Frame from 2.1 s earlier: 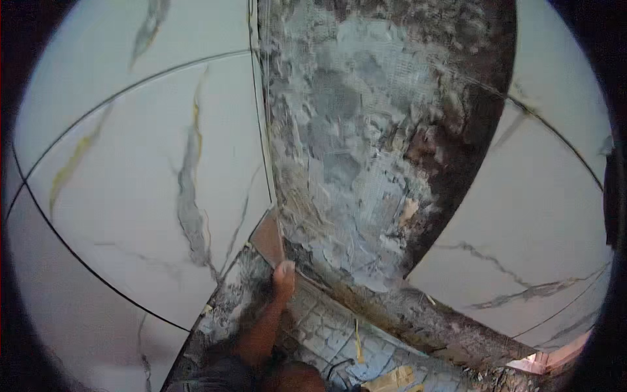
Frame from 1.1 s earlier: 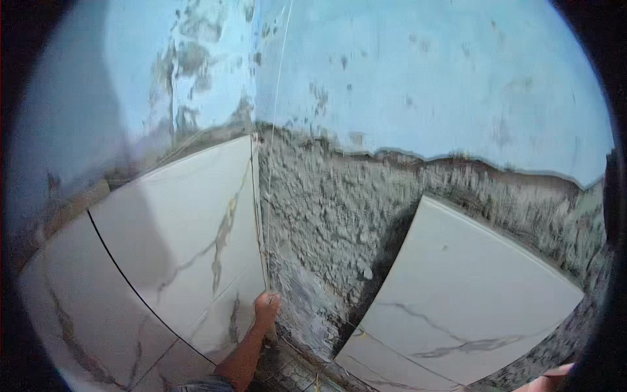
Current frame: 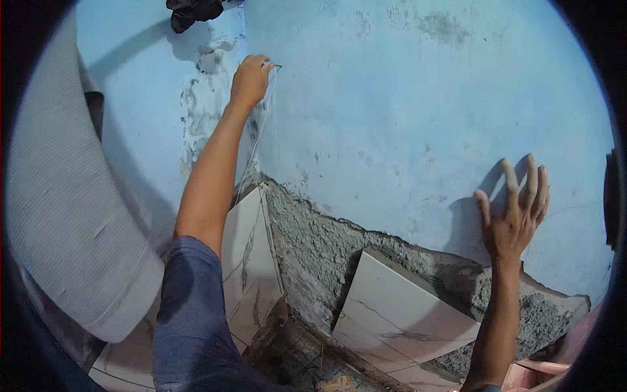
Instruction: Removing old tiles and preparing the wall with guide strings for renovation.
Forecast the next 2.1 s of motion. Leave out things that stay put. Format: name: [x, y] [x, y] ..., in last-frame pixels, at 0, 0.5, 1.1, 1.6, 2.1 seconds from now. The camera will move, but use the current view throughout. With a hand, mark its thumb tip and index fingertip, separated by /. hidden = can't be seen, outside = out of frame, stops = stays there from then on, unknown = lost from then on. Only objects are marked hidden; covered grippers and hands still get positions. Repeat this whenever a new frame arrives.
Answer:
right hand: [481, 192]/[508, 163] [481, 191]/[507, 162] [487, 189]/[511, 160] stops

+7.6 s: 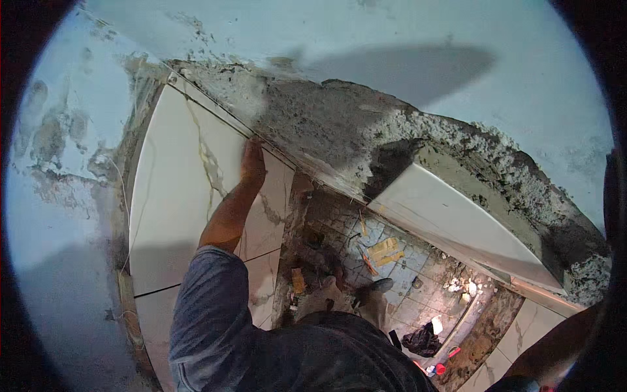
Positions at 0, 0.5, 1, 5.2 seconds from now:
left hand: [266, 171]/[260, 143] [286, 210]/[288, 199] [224, 169]/[224, 152] outside/[141, 379]

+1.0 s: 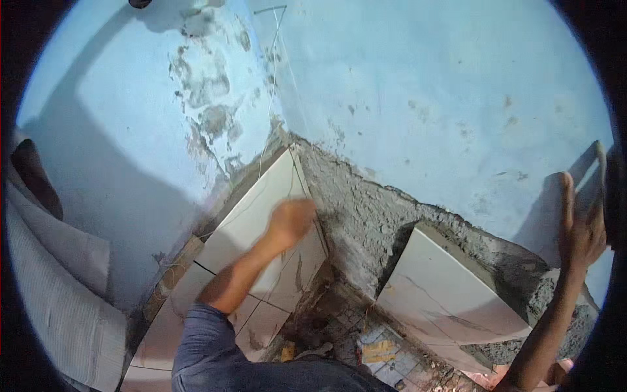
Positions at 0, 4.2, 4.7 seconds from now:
metal nail: [270, 9] [185, 296] [254, 319]
white guide string: [273, 98] hidden [284, 322]
left hand: [308, 216]/[310, 207] [161, 315]/[166, 306] [244, 324]/[241, 314]
right hand: [586, 191]/[603, 171] [436, 277]/[464, 242] [266, 326]/[266, 317]

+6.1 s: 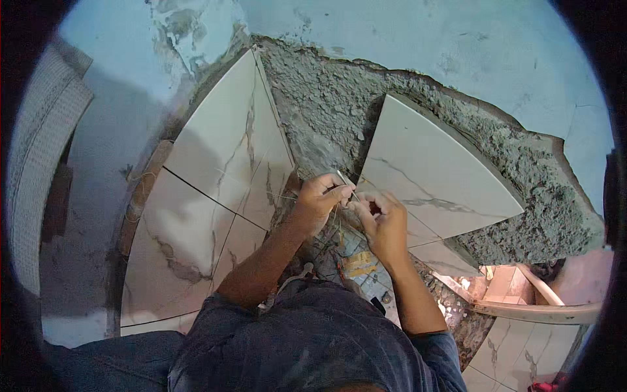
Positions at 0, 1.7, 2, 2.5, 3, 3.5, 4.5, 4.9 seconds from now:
metal nail: [343, 180] [354, 182] [380, 176] [399, 167] hidden hidden hidden hidden
wooden stick wrapped with string: [143, 196] [143, 196] [143, 196] [143, 196] [143, 196] [145, 186] [398, 246] [439, 254]
white guide string: [351, 203] [343, 188] [351, 188] [362, 203] [317, 206] [336, 218] [378, 247] [415, 249]
left hand: [348, 190]/[352, 191] [340, 167]/[342, 166] [333, 158]/[339, 160] [349, 190]/[331, 204] [273, 171]/[259, 157] [142, 207]/[126, 201] [371, 239]/[369, 237] [399, 268]/[417, 237]
right hand: [358, 205]/[361, 199] [356, 189]/[347, 196] [379, 184]/[371, 189] [405, 177]/[396, 181] [383, 204]/[384, 210] [367, 227]/[367, 226] [437, 240]/[431, 245] [471, 256]/[462, 261]

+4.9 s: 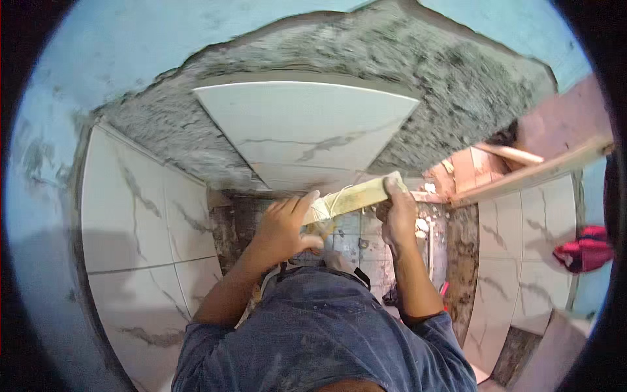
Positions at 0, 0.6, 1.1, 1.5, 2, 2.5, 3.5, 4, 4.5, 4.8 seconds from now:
wooden stick wrapped with string: [351, 198] [370, 193] [410, 200] [424, 228] [471, 165] [578, 184] [465, 258] [552, 203] [457, 276] [498, 226]
white guide string: [321, 208] [335, 202] [381, 213] [395, 217] [474, 178] [571, 189] [475, 262] [552, 218] [464, 277] [508, 253]
left hand: [317, 235]/[315, 195] [333, 217]/[338, 190] [370, 214]/[379, 193] [386, 229]/[394, 206] [438, 204]/[440, 176] [353, 232]/[353, 235] [508, 194]/[493, 195] [476, 232]/[466, 226] [484, 215]/[471, 219] [481, 223]/[467, 221]
right hand: [391, 179]/[385, 188] [399, 269]/[396, 271] [394, 297]/[391, 295] [434, 255]/[466, 234] [477, 215]/[488, 186] [567, 226]/[585, 217] [480, 284]/[482, 272] [547, 240]/[547, 236] [497, 283]/[488, 280] [543, 253]/[536, 240]

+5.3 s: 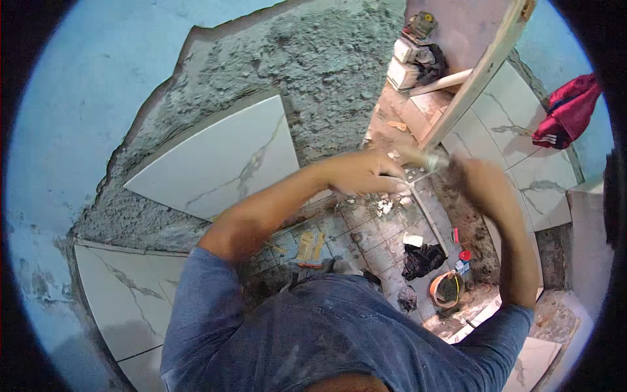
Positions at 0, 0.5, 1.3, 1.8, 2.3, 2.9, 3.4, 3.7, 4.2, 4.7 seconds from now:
wooden stick wrapped with string: [423, 159] [408, 151] [402, 232] [436, 70] [391, 245] [400, 111] [386, 189] [366, 248] [304, 118] [267, 172]
white guide string: [432, 164] [446, 169] [415, 227] [454, 93] [416, 236] [442, 142] [393, 187] [383, 237] [331, 124] [292, 175]
left hand: [401, 189]/[395, 191] [391, 175]/[383, 187] [396, 166]/[388, 175] [397, 168]/[383, 178] [384, 157]/[375, 168] [384, 180]/[372, 189] [360, 190]/[353, 195] [339, 185]/[331, 199] [325, 200]/[325, 209] [287, 228]/[297, 234]
right hand: [455, 177]/[463, 169] [462, 156]/[456, 138] [448, 227]/[440, 211] [461, 120]/[468, 102] [449, 232]/[436, 215] [458, 136]/[457, 113] [417, 193]/[414, 179] [416, 225]/[402, 212] [356, 143]/[360, 124] [317, 184]/[310, 166]

